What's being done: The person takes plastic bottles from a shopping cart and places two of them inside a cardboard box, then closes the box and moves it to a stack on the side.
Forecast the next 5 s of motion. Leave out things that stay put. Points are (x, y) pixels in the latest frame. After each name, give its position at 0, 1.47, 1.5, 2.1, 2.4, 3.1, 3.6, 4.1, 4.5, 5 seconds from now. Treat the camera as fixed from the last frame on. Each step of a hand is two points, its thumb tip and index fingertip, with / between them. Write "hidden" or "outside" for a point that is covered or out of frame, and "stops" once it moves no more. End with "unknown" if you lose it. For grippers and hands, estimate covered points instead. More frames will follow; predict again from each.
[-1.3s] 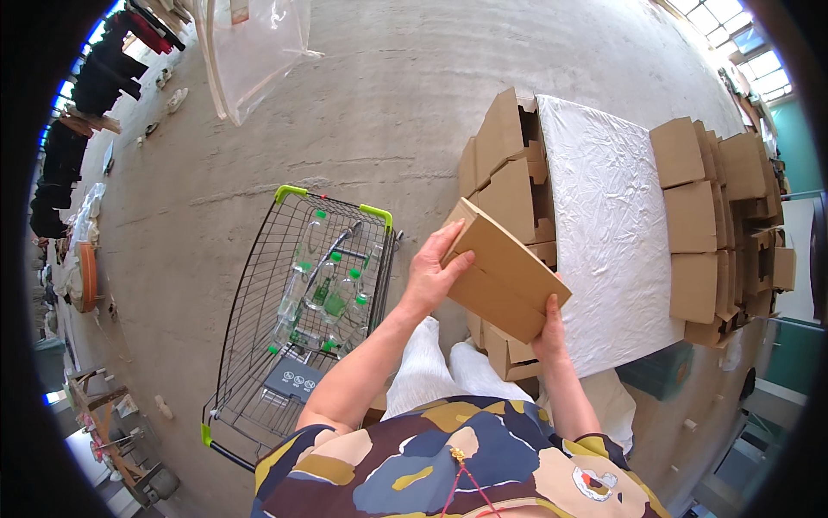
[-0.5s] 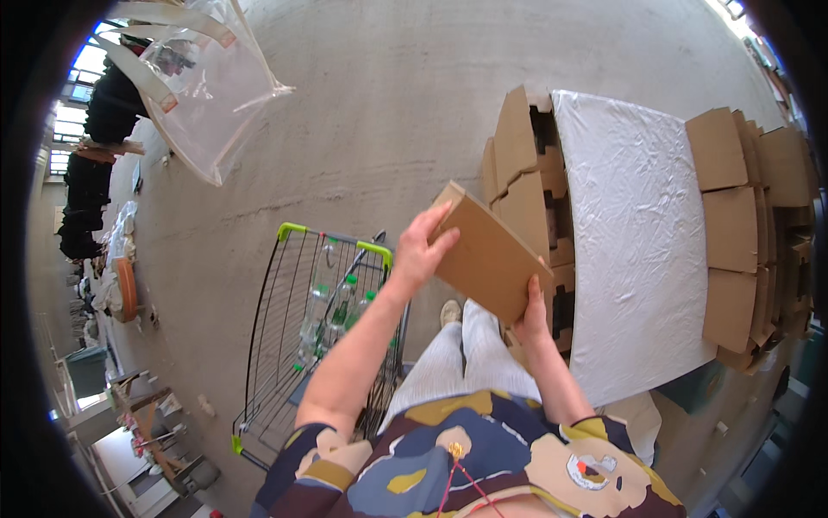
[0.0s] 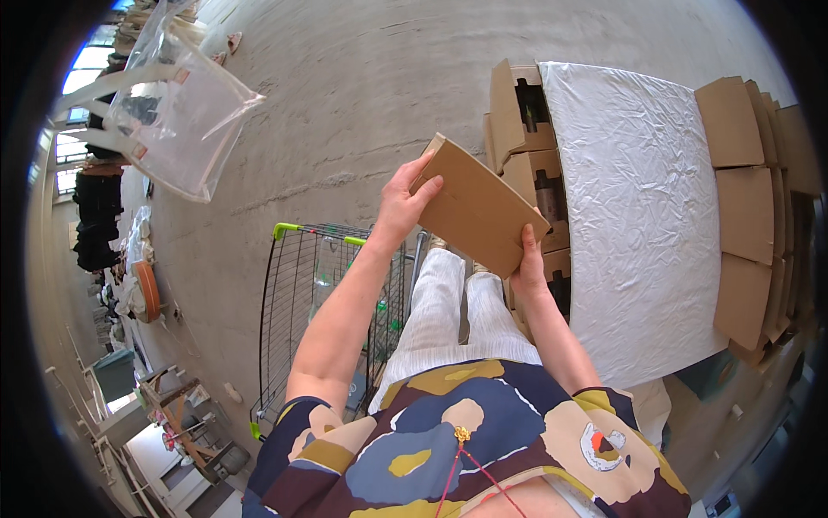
brown cardboard box: (479, 207) (461, 171) (461, 171) (471, 156) stops
left hand: (441, 180)/(431, 155) (455, 145)/(457, 137) (457, 144)/(459, 136) (468, 173)/(466, 149) (471, 217)/(466, 204) (459, 239)/(460, 228) (468, 318)/(474, 302) (434, 346)/(439, 331) (449, 351)/(453, 338) (515, 372)/(518, 357)
right hand: (531, 225)/(530, 209) (481, 195)/(475, 197) (482, 194)/(474, 196) (489, 186)/(494, 193) (459, 258)/(461, 257) (471, 246)/(466, 242) (550, 305)/(547, 296) (554, 352)/(556, 342) (578, 371)/(583, 359) (738, 333)/(752, 330)

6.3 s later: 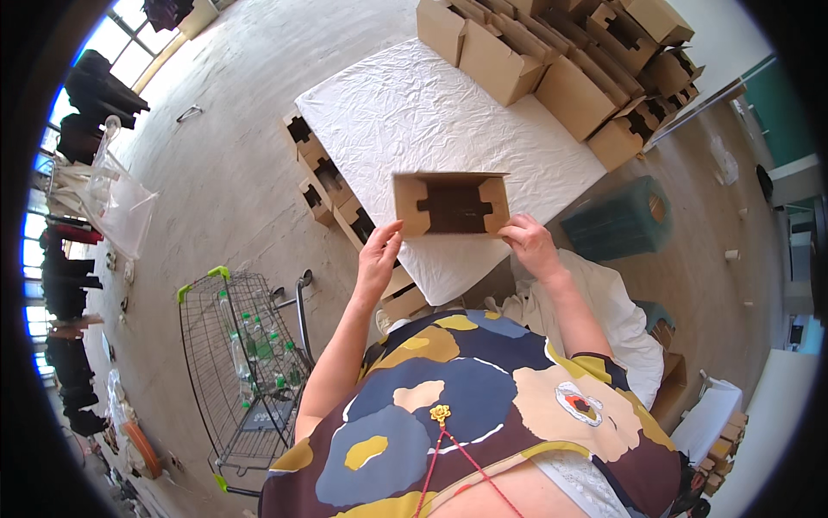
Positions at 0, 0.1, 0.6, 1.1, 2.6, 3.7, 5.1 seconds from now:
brown cardboard box: (450, 205) (452, 206) (451, 213) (449, 212) (452, 201) (503, 192) (427, 221)
clear plastic bottle with green cap: hidden hidden hidden hidden (208, 378) (238, 355) (376, 232)
left hand: (400, 237)/(401, 222) (405, 236)/(404, 223) (417, 224)/(405, 196) (440, 246)/(423, 238) (279, 260)/(269, 243) (261, 363)/(246, 366) (370, 260)/(368, 214)
right hand: (504, 237)/(503, 235) (498, 238)/(501, 238) (480, 221)/(499, 191) (476, 235)/(475, 203) (514, 200)/(495, 177) (555, 199)/(543, 189) (478, 226)/(474, 206)

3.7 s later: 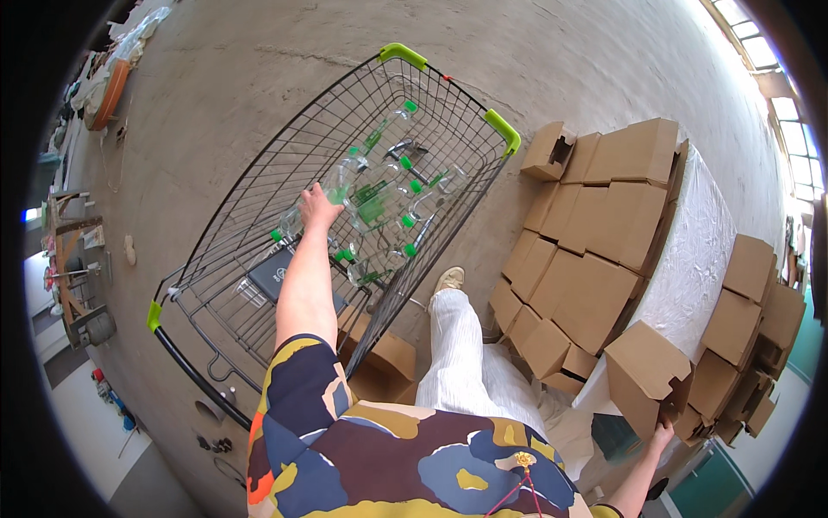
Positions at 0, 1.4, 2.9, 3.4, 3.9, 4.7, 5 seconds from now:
brown cardboard box: (649, 378) (648, 380) (629, 366) (629, 374) (623, 389) (632, 378) (646, 388)
clear plastic bottle with green cap: (338, 183) (692, 457) hidden hidden hidden (646, 380) (646, 380)
clear plastic bottle with green cap: hidden hidden (396, 218) (396, 218) (407, 199) (653, 332) (684, 441)
left hand: (342, 209)/(317, 186) (656, 424)/(685, 403) (404, 198)/(407, 181) (420, 205)/(412, 178) (432, 204)/(425, 177) (632, 349)/(635, 243) (656, 439)/(692, 414)
right hand: (658, 424)/(661, 410) (648, 413)/(658, 400) (650, 403)/(658, 391) (651, 415)/(657, 404) (650, 424)/(655, 413) (649, 406)/(655, 398) (649, 413)/(658, 399)

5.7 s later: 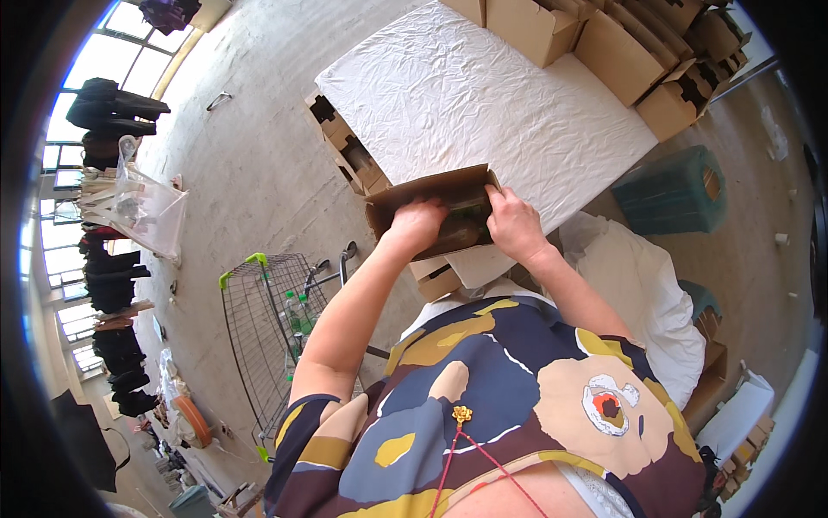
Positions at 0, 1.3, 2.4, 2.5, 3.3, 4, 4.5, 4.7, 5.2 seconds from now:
brown cardboard box: (436, 212) (432, 217) (434, 219) (433, 216) (438, 220) (446, 224) (452, 221) (458, 222) (459, 217)
clear plastic bottle with green cap: (453, 220) (426, 235) (426, 235) (426, 235) hidden hidden hidden hidden hidden
left hand: (427, 225)/(443, 211) (411, 266)/(393, 219) (397, 256)/(395, 236) (405, 258)/(399, 234) (406, 243)/(401, 221) (403, 219)/(382, 201) (406, 216)/(397, 208) (415, 218)/(396, 204) (417, 214)/(401, 202)
right hand: (496, 213)/(492, 188) (473, 212)/(480, 200) (485, 248)/(486, 223) (485, 238)/(489, 213) (486, 217)/(490, 191) (487, 190)/(491, 180) (489, 184)/(496, 189) (495, 185)/(503, 188) (497, 184)/(500, 192)

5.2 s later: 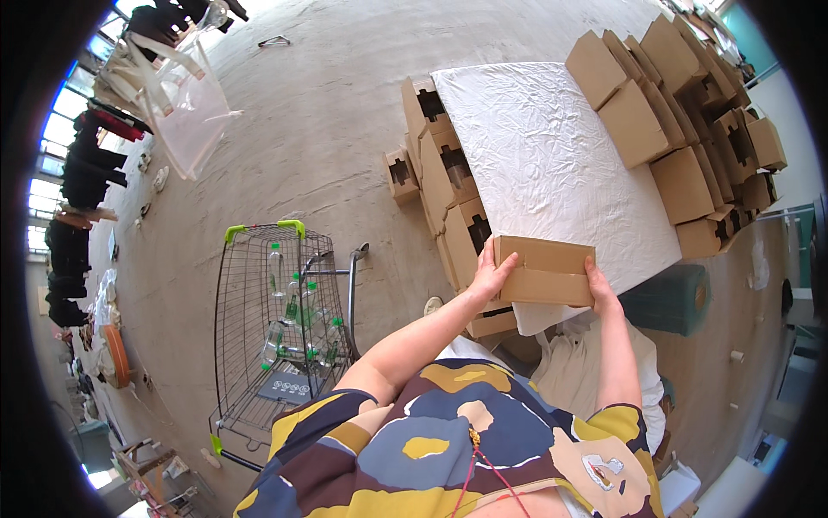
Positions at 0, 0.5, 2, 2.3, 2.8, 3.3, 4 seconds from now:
brown cardboard box: (543, 271) (489, 285) (375, 171) (379, 169) (391, 167) stops
left hand: (516, 254)/(490, 234) (450, 266)/(432, 238) (364, 160)/(367, 150) (368, 156)/(372, 151) (388, 148)/(390, 147) (393, 154)/(376, 151) (404, 217)/(404, 213)
right hand: (590, 256)/(575, 260) (549, 284)/(537, 274) (394, 196)/(399, 201) (389, 195)/(397, 199) (403, 189)/(408, 194) (410, 185)/(413, 189) (389, 238)/(387, 243)

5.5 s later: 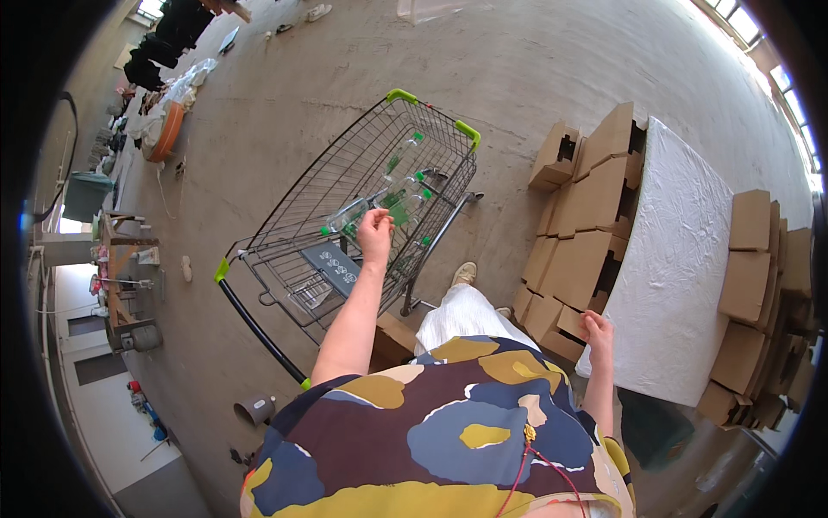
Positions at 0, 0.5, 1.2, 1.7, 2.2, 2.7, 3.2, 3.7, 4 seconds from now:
brown cardboard box: (747, 286) (747, 286) (747, 286) (747, 286) (747, 286) (749, 288) (737, 300) (687, 347) (676, 344)
left hand: (386, 216)/(387, 211) (405, 230)/(407, 227) (402, 193)/(400, 183) (576, 333)/(589, 324) (581, 351)/(589, 343) (574, 338)/(577, 326) (595, 333)/(598, 321) (660, 311)/(664, 303) (654, 336)/(669, 305)
right hand: (588, 316)/(585, 312) (557, 318)/(558, 314) (576, 336)/(577, 330) (604, 360)/(604, 354) (645, 384)/(644, 380) (735, 308)/(738, 306) (736, 323)/(740, 317) (689, 392)/(683, 390) (688, 386)/(679, 391)

